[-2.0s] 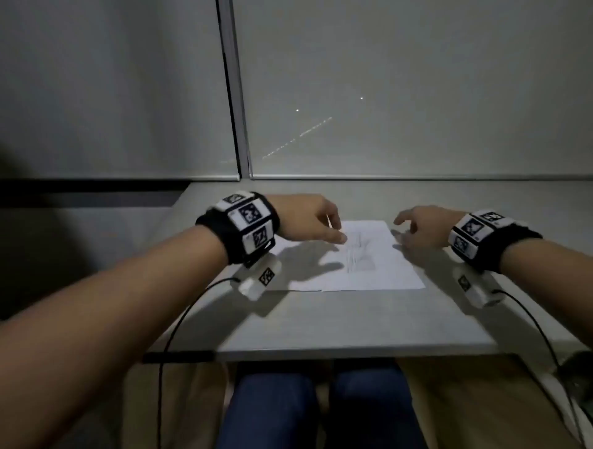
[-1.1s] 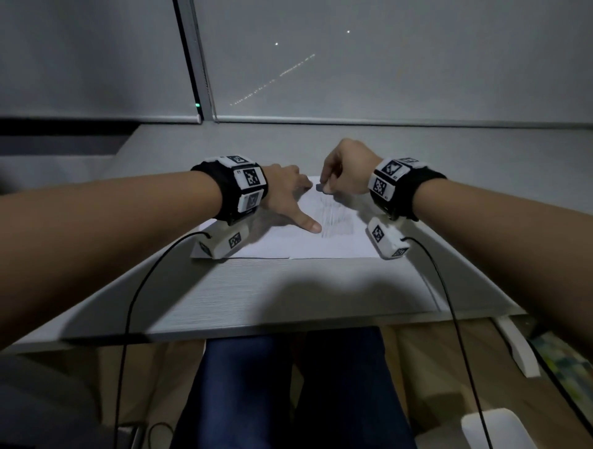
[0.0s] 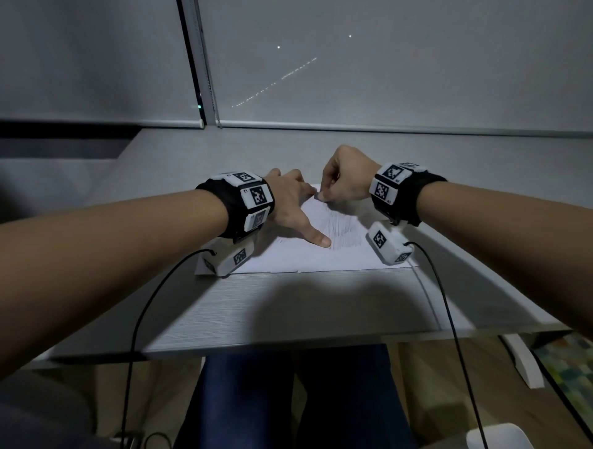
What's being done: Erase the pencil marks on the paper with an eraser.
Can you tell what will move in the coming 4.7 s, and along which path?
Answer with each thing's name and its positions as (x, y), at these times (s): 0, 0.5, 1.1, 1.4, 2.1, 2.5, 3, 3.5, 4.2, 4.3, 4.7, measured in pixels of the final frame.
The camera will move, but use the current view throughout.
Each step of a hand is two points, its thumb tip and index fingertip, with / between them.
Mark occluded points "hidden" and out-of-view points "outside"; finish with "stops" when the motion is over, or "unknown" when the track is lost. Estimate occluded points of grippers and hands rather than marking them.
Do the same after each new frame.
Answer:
white paper sheet with pencil marks: (302, 227) (302, 227) (302, 227) (302, 227) (302, 227) (302, 227) (302, 227) (290, 229) stops
small dark eraser: (318, 195) (321, 196) (319, 208) (325, 202) (334, 198) (333, 202) (338, 200) (330, 198) (320, 204) (323, 200) (321, 199)
left hand: (330, 244)/(315, 194) (333, 244)/(327, 193) (332, 245)/(324, 193) (334, 244)/(325, 191) (337, 247)/(329, 192) (336, 246)/(327, 191) (336, 246)/(327, 191) (339, 245)/(332, 197) (338, 246)/(325, 202) stops
right hand: (319, 197)/(326, 196) (323, 196)/(330, 197) (321, 210)/(329, 211) (328, 203)/(334, 204) (335, 200)/(343, 201) (334, 203)/(343, 204) (339, 199)/(347, 201) (335, 198)/(338, 200) (327, 205)/(331, 207) (327, 201)/(334, 202) (324, 199)/(330, 201)

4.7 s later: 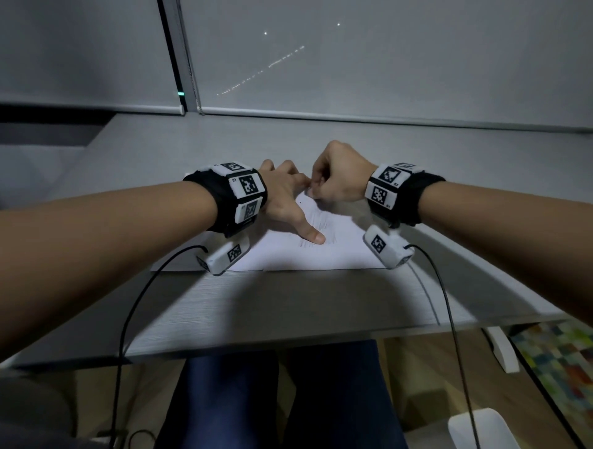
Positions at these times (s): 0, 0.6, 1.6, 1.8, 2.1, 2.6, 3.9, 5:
white paper sheet with pencil marks: (272, 222) (272, 222) (272, 222) (272, 222) (272, 222) (272, 222) (261, 235) (259, 240)
small dark eraser: (308, 192) (318, 190) (319, 195) (317, 200) (321, 196) (321, 201) (318, 189) (311, 185)
left hand: (323, 240)/(312, 193) (331, 245)/(324, 185) (323, 249)/(328, 183) (324, 250)/(327, 187) (326, 251)/(331, 183) (326, 252)/(331, 185) (296, 240)/(308, 168) (282, 239)/(307, 177)
right hand: (312, 192)/(317, 193) (322, 190)/(325, 191) (321, 195)/(328, 196) (323, 198)/(327, 202) (324, 196)/(332, 198) (327, 200)/(331, 205) (322, 188)/(327, 189) (316, 186)/(321, 187)

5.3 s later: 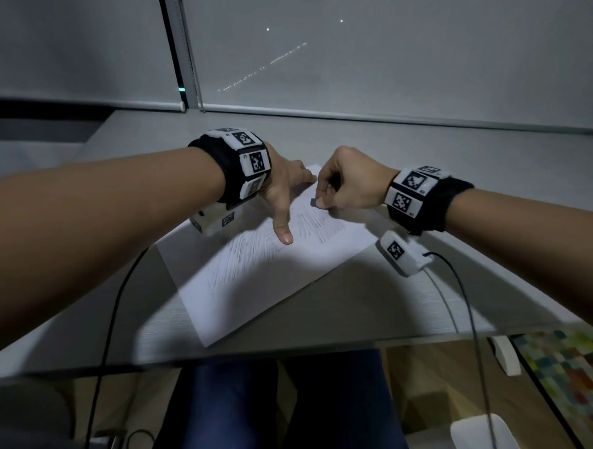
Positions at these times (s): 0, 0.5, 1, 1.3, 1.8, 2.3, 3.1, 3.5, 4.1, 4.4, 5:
white paper sheet with pencil marks: (262, 243) (262, 243) (262, 243) (262, 243) (262, 243) (262, 243) (267, 256) stops
small dark eraser: (314, 203) (316, 196) (310, 198) (303, 212) (304, 202) (306, 206) (315, 190) (308, 200) (302, 212) (311, 194) (304, 227)
left hand: (289, 243)/(312, 175) (286, 245)/(320, 185) (286, 245)/(316, 186) (290, 248)/(313, 194) (288, 244)/(311, 189) (288, 245)/(315, 191) (314, 232)/(315, 174) (306, 241)/(311, 192) (305, 242)/(314, 190) (308, 243)/(317, 188) (307, 247)/(319, 199)
right hand: (316, 204)/(322, 204) (321, 198)/(326, 198) (314, 199)/(320, 201) (308, 210)/(315, 210) (309, 202)/(316, 204) (313, 206)/(317, 207) (319, 188)/(323, 190) (315, 201)/(315, 202) (309, 212)/(312, 214) (317, 197)/(322, 197) (313, 228)/(316, 228)

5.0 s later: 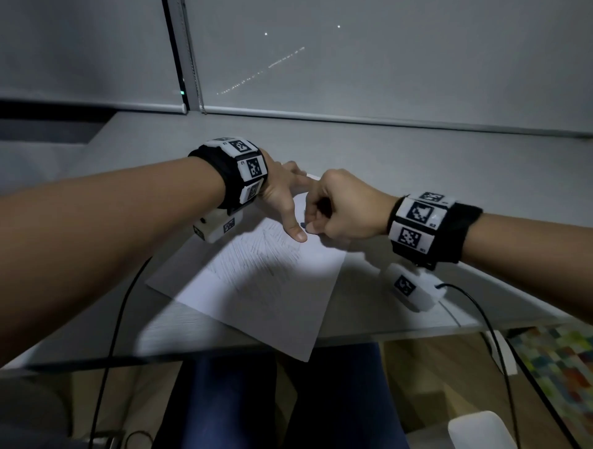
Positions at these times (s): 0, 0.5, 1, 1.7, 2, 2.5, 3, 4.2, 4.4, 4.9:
small dark eraser: (304, 225) (306, 225) (305, 219) (311, 192) (312, 198) (321, 194) (322, 202) (318, 200) (310, 221) (307, 219)
left hand: (307, 245)/(319, 198) (302, 242)/(318, 189) (306, 243)/(318, 192) (307, 239)/(311, 184) (307, 238)/(315, 184) (309, 241)/(320, 187) (311, 242)/(323, 190) (311, 241)/(324, 193) (309, 244)/(318, 207) (309, 242)/(320, 197)
right hand: (313, 226)/(316, 226) (312, 226)/(318, 226) (313, 219)/(315, 219) (319, 194)/(319, 196) (317, 199)/(321, 198) (325, 196)/(331, 198) (329, 204)/(332, 206) (322, 203)/(327, 203) (317, 220)/(320, 220) (314, 218)/(321, 219)

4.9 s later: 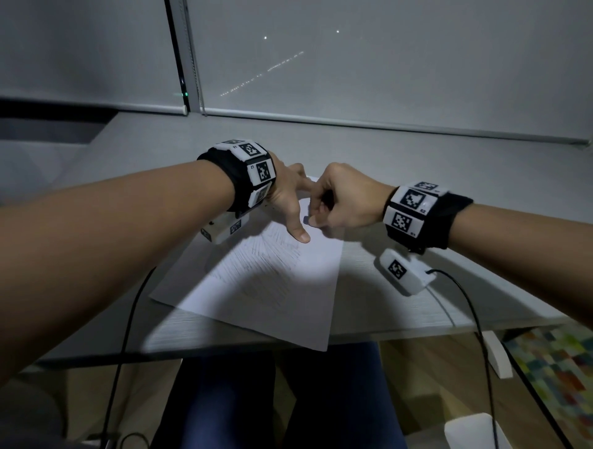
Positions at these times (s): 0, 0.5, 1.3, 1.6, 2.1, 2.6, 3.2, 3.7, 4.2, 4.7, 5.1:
white paper sheet with pencil marks: (262, 256) (262, 256) (304, 224) (300, 224) stops
small dark eraser: (307, 220) (319, 206) (317, 190) (301, 195) (293, 212) (298, 201) (299, 212) (301, 215) (302, 222) (307, 223) (328, 195)
left hand: (308, 242)/(320, 199) (309, 244)/(322, 192) (314, 247)/(290, 196) (315, 238)/(298, 186) (313, 253)/(301, 204) (312, 254)/(299, 198) (310, 255)/(300, 196) (314, 257)/(312, 200) (311, 257)/(311, 198) (311, 257)/(314, 195) (305, 248)/(305, 174)
right hand: (314, 219)/(320, 221) (323, 208)/(328, 210) (320, 193)/(327, 192) (307, 197)/(308, 195) (300, 213)/(300, 210) (304, 200)/(307, 204) (304, 214)/(311, 215) (306, 216)/(313, 217) (309, 223)/(314, 223) (311, 226)/(320, 225) (331, 198)/(338, 199)

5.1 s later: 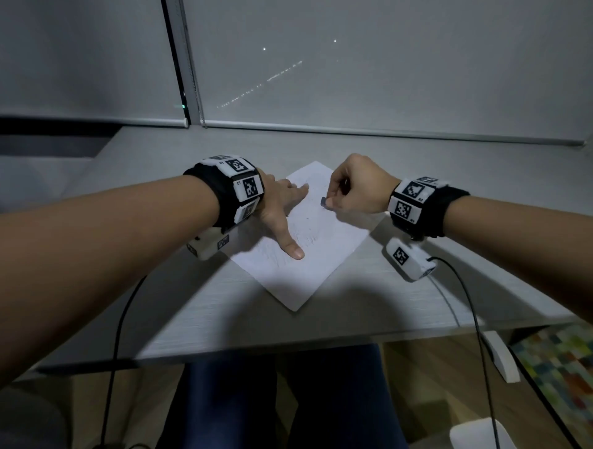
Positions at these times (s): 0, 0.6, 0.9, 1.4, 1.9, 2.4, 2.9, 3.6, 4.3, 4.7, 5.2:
white paper sheet with pencil marks: (298, 228) (308, 224) (307, 224) (307, 224) (307, 224) (312, 215) (319, 222) (312, 244) (322, 248) stops
small dark eraser: (324, 202) (324, 201) (319, 216) (318, 224) (320, 224) (331, 216) (317, 199) (340, 208) (299, 194) (290, 200) (291, 200)
left hand: (303, 253)/(302, 182) (327, 248)/(315, 198) (324, 255)/(318, 208) (321, 256)/(318, 208) (322, 255)/(320, 200) (312, 217)/(280, 210) (295, 239)/(285, 196) (287, 223)/(290, 187) (296, 235)/(288, 185) (299, 240)/(288, 198) (301, 241)/(291, 199)
right hand: (327, 205)/(335, 206) (328, 202)/(330, 204) (327, 217)/(327, 217) (324, 223)/(327, 224) (323, 223)/(330, 224) (339, 220)/(346, 222) (322, 196)/(326, 197) (344, 204)/(350, 206) (305, 194)/(305, 196) (294, 201)/(299, 201) (298, 200)/(300, 203)

